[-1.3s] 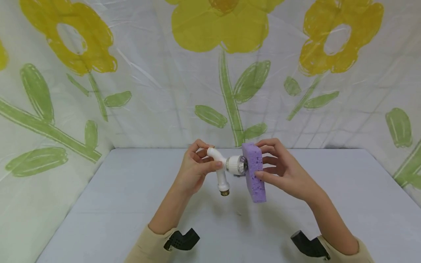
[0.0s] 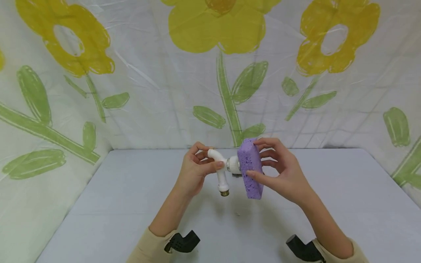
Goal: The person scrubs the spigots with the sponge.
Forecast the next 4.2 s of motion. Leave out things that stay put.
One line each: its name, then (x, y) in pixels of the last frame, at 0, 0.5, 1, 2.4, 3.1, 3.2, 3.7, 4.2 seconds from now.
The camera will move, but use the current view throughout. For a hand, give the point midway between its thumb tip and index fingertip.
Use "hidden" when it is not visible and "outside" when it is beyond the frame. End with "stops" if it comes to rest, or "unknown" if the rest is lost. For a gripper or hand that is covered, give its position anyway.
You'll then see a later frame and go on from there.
white spigot: (224, 167) (224, 167) (226, 166) (214, 163) (208, 159) (209, 159) (209, 164) hidden
purple sponge: (251, 168) (251, 167) (257, 160) (287, 163) (294, 163) (294, 163) (290, 166) hidden
left hand: (214, 160) (214, 160) (215, 157) (209, 157) (209, 161) (209, 162) (210, 168) unknown
right hand: (250, 159) (250, 158) (256, 151) (285, 151) (289, 153) (289, 153) (284, 157) unknown

